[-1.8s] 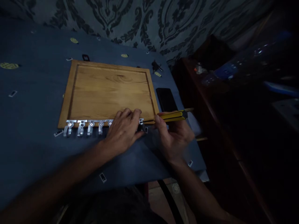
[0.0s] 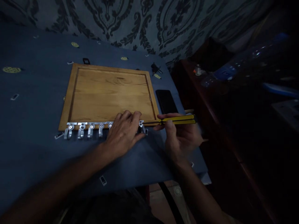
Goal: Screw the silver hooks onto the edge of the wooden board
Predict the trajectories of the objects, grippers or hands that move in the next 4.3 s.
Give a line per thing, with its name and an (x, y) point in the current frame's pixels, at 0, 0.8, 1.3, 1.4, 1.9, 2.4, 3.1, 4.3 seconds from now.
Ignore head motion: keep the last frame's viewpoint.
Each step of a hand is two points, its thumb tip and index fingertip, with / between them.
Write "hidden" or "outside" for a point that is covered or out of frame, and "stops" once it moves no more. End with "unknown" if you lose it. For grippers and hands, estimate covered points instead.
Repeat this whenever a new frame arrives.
yellow and black screwdriver: (172, 120) (167, 116) (163, 113) (164, 112) (163, 114) (162, 117) (176, 128) (174, 124)
left hand: (141, 133)/(141, 120) (142, 133)/(141, 119) (141, 133)/(141, 120) (141, 133)/(141, 120) (139, 132)/(141, 118) (140, 132)/(140, 121) (141, 132)/(141, 119) (129, 125)/(128, 110)
right hand: (165, 120)/(168, 117) (158, 118)/(157, 115) (158, 113)/(155, 110) (163, 109)/(159, 105) (183, 92)/(167, 116) (164, 96)/(171, 122) (198, 111)/(190, 138) (183, 109)/(178, 134)

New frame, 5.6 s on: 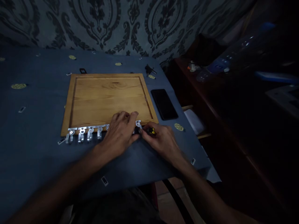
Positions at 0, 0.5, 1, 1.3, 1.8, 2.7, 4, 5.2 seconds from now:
yellow and black screwdriver: (152, 131) (178, 113) (161, 108) (157, 109) (151, 107) (148, 116) (168, 108) (146, 114)
right hand: (141, 130)/(141, 132) (210, 83)/(171, 111) (183, 78)/(155, 107) (174, 82)/(151, 108) (163, 83)/(140, 107) (151, 103)/(144, 115) (185, 73)/(164, 103) (151, 89)/(159, 118)

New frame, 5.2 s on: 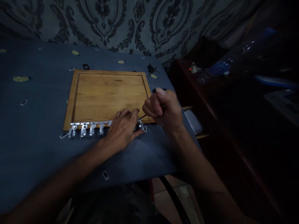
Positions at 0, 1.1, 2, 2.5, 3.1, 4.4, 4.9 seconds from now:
yellow and black screwdriver: (151, 110) (160, 113) (148, 113) (155, 110) (147, 111) hidden hidden
left hand: (141, 130)/(139, 118) (139, 130)/(139, 115) (140, 129)/(139, 116) (140, 130)/(139, 117) (140, 129)/(139, 115) (140, 131)/(140, 115) (134, 132)/(135, 112)
right hand: (159, 85)/(163, 114) (176, 81)/(170, 117) (151, 91)/(160, 117) (176, 81)/(169, 115) (154, 82)/(159, 113) unknown

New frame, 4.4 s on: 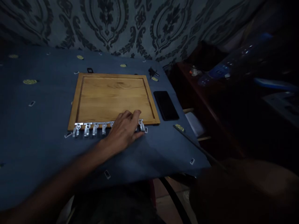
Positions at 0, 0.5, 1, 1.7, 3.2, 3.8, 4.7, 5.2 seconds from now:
yellow and black screwdriver: hidden hidden hidden (154, 111) (145, 109) (143, 108) (153, 110) (150, 110)
left hand: (141, 132)/(141, 116) (136, 132)/(137, 113) stops

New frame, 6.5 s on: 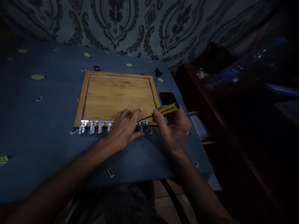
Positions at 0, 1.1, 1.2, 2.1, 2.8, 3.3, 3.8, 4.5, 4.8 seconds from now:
yellow and black screwdriver: (161, 112) (155, 109) (155, 111) (158, 111) (155, 111) (161, 112) (158, 112) (156, 116) (155, 110)
right hand: (154, 110)/(158, 114) (146, 112)/(150, 115) (146, 111)/(152, 117) (148, 112)/(151, 113) (145, 113)/(149, 118) (152, 112)/(153, 113) (150, 113)/(151, 113) (146, 116)/(147, 118) (147, 113)/(147, 113)

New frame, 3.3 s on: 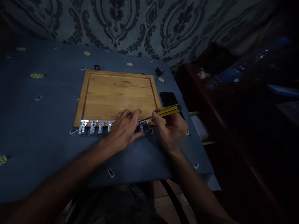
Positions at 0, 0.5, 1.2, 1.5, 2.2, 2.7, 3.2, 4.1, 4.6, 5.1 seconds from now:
yellow and black screwdriver: (163, 113) (159, 113) (157, 117) (157, 111) (157, 110) (158, 110) (154, 110) (167, 115) (163, 115) (162, 114)
right hand: (153, 113)/(154, 113) (151, 113)/(152, 114) (148, 117)/(148, 118) (148, 113)/(148, 113) (147, 111)/(151, 116) (148, 112)/(152, 116) (146, 113)/(147, 114) (157, 115)/(156, 116) (153, 117)/(153, 118) (152, 116)/(152, 116)

